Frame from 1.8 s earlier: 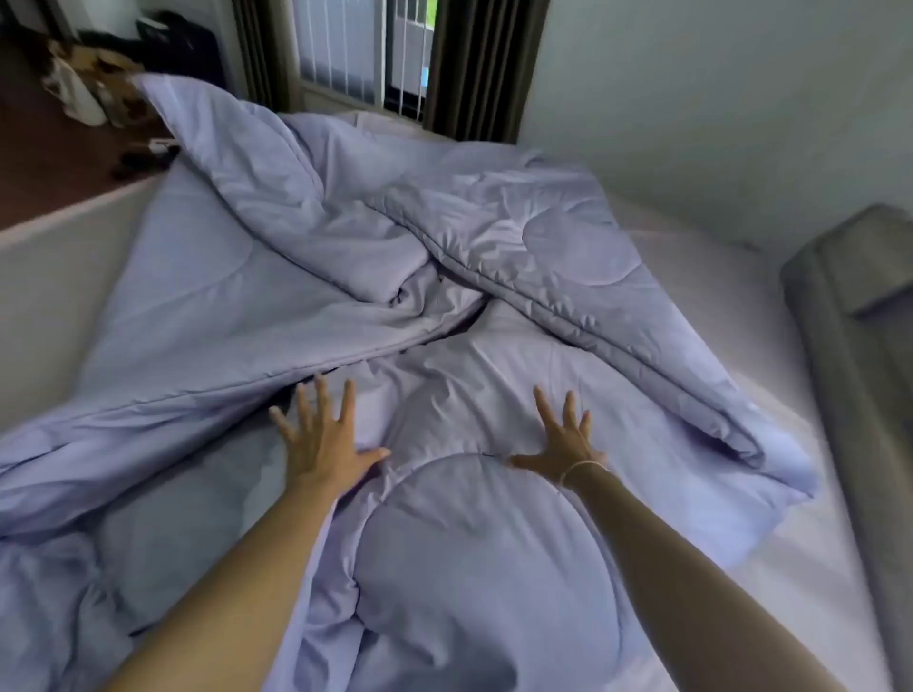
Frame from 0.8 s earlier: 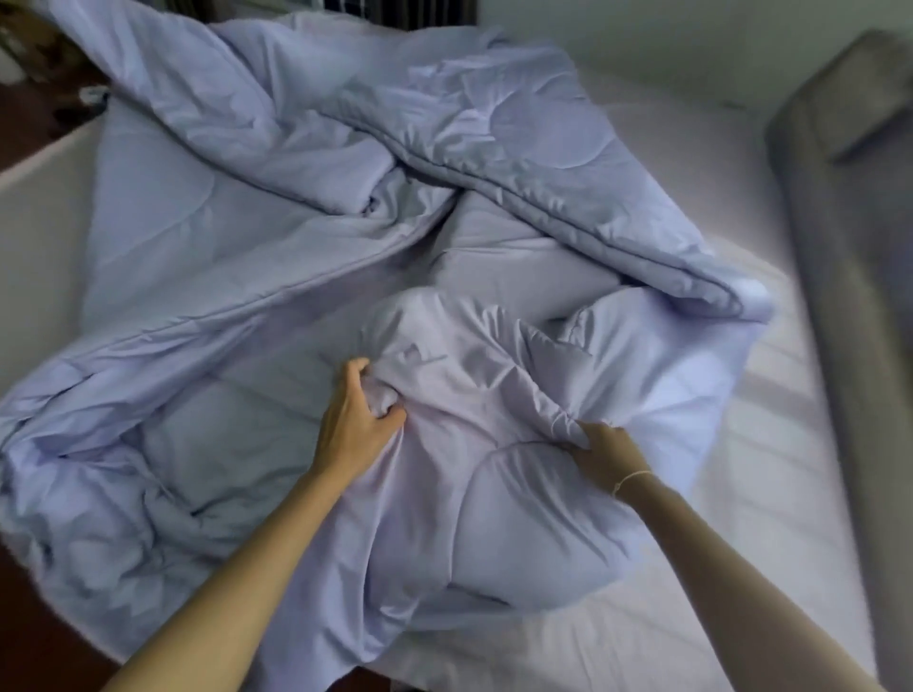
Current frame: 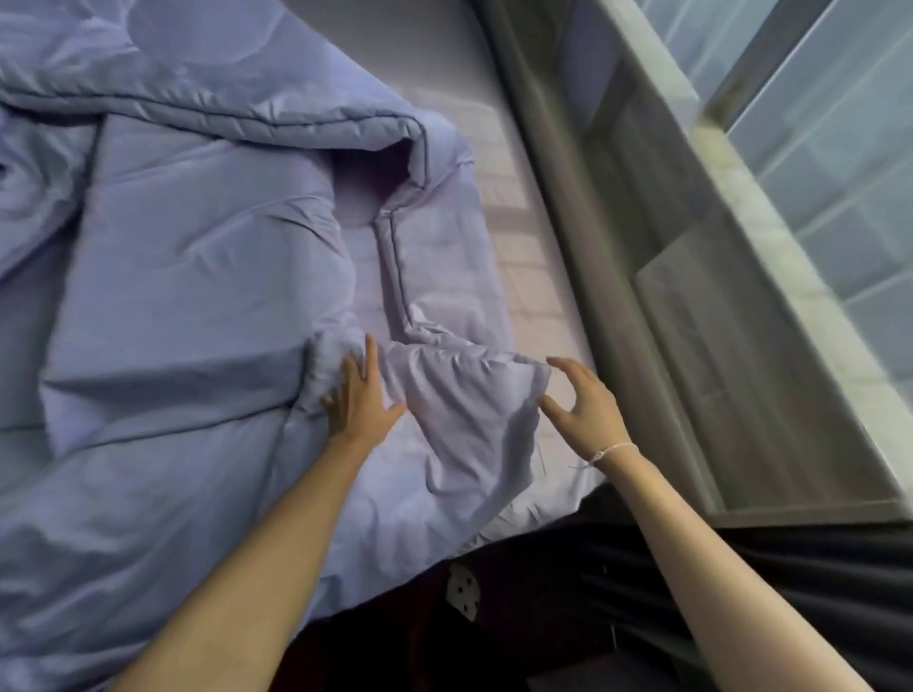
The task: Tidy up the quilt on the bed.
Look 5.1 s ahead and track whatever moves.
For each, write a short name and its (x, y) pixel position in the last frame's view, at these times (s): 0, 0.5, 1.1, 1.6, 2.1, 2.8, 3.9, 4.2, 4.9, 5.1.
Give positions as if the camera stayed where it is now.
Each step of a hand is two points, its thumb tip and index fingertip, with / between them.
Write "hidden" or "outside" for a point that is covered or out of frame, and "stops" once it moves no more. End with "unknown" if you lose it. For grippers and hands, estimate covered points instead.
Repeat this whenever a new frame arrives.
lavender quilt: (228, 342) (238, 418) (221, 446) (279, 405) (313, 412) (297, 405) (135, 220) (135, 220) (80, 227) (53, 235)
left hand: (406, 404)/(366, 340) (514, 513)/(517, 484) (416, 456)/(402, 407) (431, 446)/(424, 393) (472, 469)/(450, 397) (457, 475)/(451, 399) outside outside outside outside
right hand: (539, 397)/(546, 362) (558, 363)/(561, 332) (459, 404)/(420, 380) (610, 382)/(603, 359) (633, 509)/(618, 452) (546, 455)/(575, 376) outside outside outside outside

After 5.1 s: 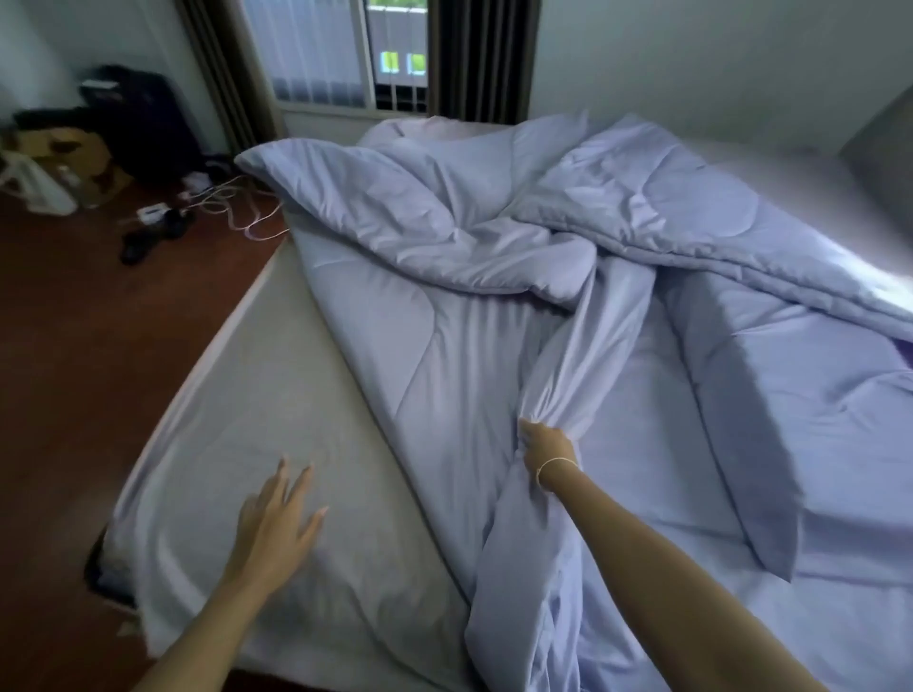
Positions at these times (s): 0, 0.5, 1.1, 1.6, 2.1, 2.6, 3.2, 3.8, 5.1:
lavender quilt: (585, 342) (543, 373) (546, 386) (529, 373) (494, 378) (513, 380) (438, 356) (442, 363) (326, 355)
left hand: (326, 510)/(306, 486) (335, 456)/(332, 417) (434, 437)/(422, 383) (335, 461)/(359, 442) (160, 561)/(180, 533) (325, 386)/(310, 339) (77, 431)/(125, 389) (199, 391)/(230, 352) outside/(47, 377)
right hand: (537, 443)/(524, 422) (339, 632)/(338, 599) (490, 559)/(503, 532) (473, 482)/(503, 452) (396, 443)/(453, 414) (437, 478)/(439, 436) (244, 468)/(269, 445) (212, 460)/(284, 475) (35, 456)/(78, 446)

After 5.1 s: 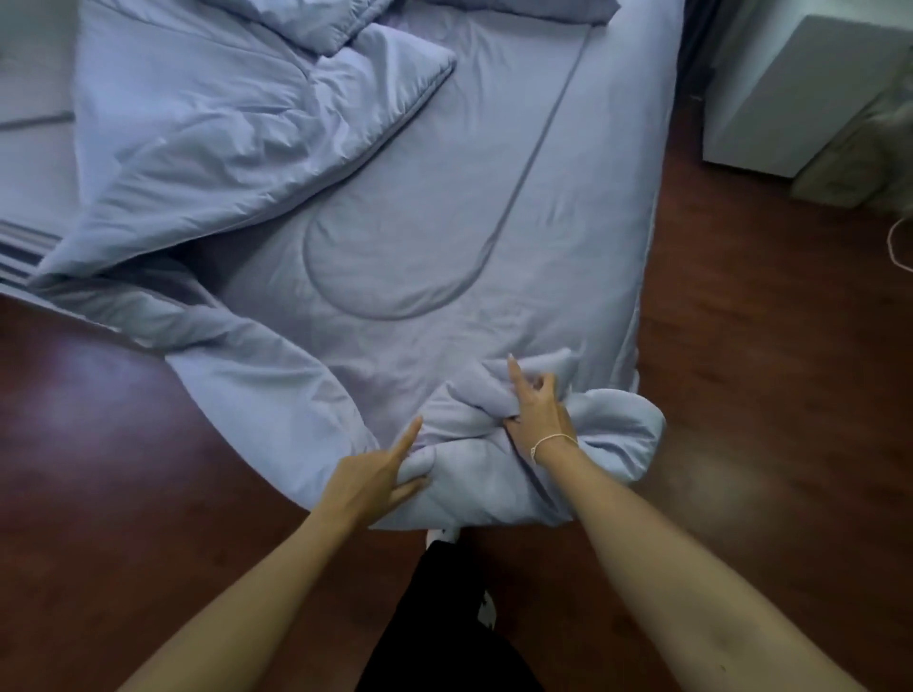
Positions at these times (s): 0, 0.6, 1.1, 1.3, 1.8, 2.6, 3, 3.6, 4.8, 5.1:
lavender quilt: (399, 228) (391, 233) (402, 167) (402, 167) (402, 167) (368, 147) (356, 154) (252, 163) (278, 153) (246, 139)
left hand: (431, 482)/(418, 423) (478, 470)/(462, 443) (393, 376)/(388, 350) (293, 285)/(292, 261) (140, 190)/(146, 173) (186, 156)/(193, 139) (233, 137)/(243, 121) (52, 149)/(45, 163) (41, 114)/(73, 105) outside
right hand: (511, 417)/(512, 363) (539, 534)/(551, 507) (438, 393)/(457, 346) (366, 316)/(386, 275) (215, 217)/(241, 185) (271, 165)/(295, 151) (281, 176)/(291, 172) (120, 162)/(129, 153) (130, 157)/(174, 138) (75, 148)/(103, 107)

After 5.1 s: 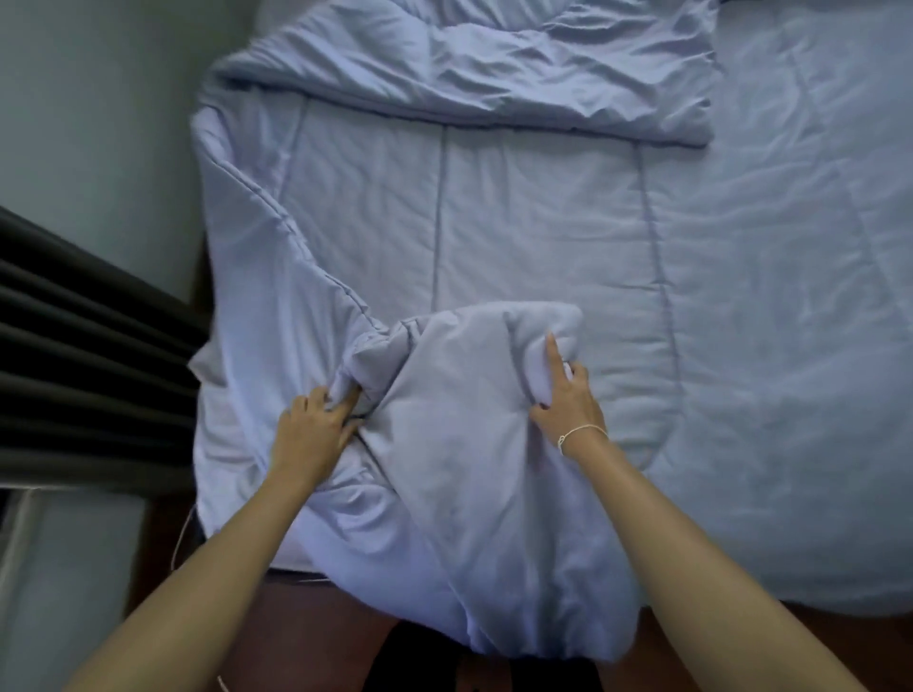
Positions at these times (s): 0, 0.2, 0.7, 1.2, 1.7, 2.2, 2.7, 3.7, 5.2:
lavender quilt: (571, 271) (560, 255) (531, 259) (493, 284) (523, 293) (517, 289) (520, 246) stops
left hand: (351, 422)/(351, 391) (345, 365)/(335, 350) (223, 455)/(244, 405) (209, 476)/(217, 433) (223, 542)/(232, 467) (229, 510)/(243, 445) (159, 477)/(166, 426) (88, 271)/(109, 265) outside
right hand: (531, 408)/(553, 334) (480, 413)/(513, 384) (328, 488)/(375, 431) (162, 600)/(187, 557) (299, 580)/(316, 490) (306, 500)/(318, 492) (250, 511)/(287, 446) (174, 323)/(190, 325) (343, 49)/(387, 58)

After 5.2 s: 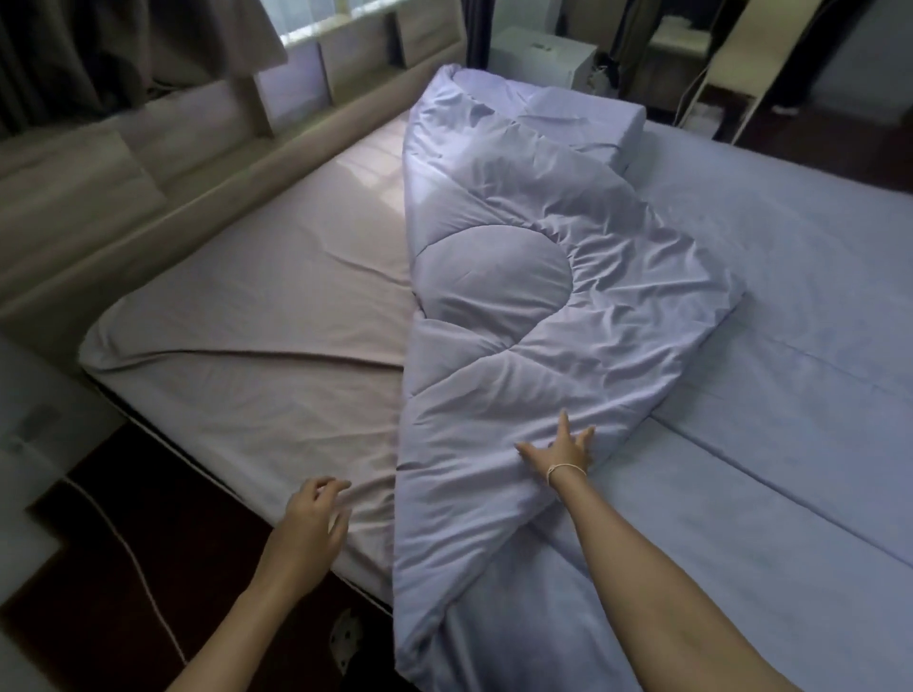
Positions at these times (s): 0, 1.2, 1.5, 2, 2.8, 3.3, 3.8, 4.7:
lavender quilt: (671, 342) (580, 301) (534, 294) (493, 299) (464, 298) (337, 251) (230, 219) (222, 228)
left hand: (348, 507)/(347, 478) (416, 296)/(431, 290) (424, 339)/(435, 297) (276, 289)/(296, 286) (348, 321)/(369, 295) (187, 230)/(219, 220) (99, 258)/(117, 240) (42, 336)/(41, 313)
right hand: (513, 446)/(561, 414) (429, 441)/(445, 415) (365, 467)/(371, 434) (426, 360)/(466, 356) (295, 371)/(309, 346) (271, 345)/(311, 331) (206, 346)/(252, 328) (210, 355)/(250, 328)

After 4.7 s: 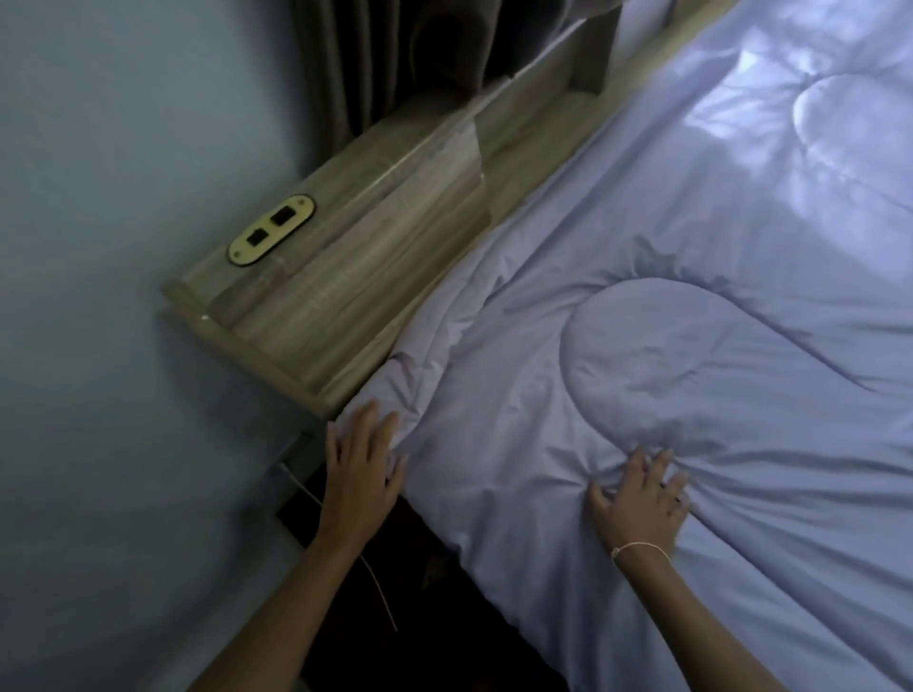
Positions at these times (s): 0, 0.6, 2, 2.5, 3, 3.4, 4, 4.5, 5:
lavender quilt: (713, 342) (583, 359) (619, 398) (624, 426) (623, 425) (649, 427) (617, 403) (594, 393) (538, 401)
left hand: (401, 456)/(394, 417) (317, 434)/(313, 422) (370, 469)/(359, 470) (370, 442)/(342, 447) (311, 452)/(290, 455) (365, 476)/(370, 483) (455, 411)/(427, 385) (445, 399)/(417, 378) (394, 445)/(379, 420)
right hand: (589, 487)/(640, 450) (416, 357)/(429, 304) (455, 573)/(475, 490) (497, 573)/(475, 519) (477, 604)/(455, 567) (554, 494)/(564, 445) (612, 504)/(624, 459) (609, 502)/(623, 460) (417, 410)/(422, 366)

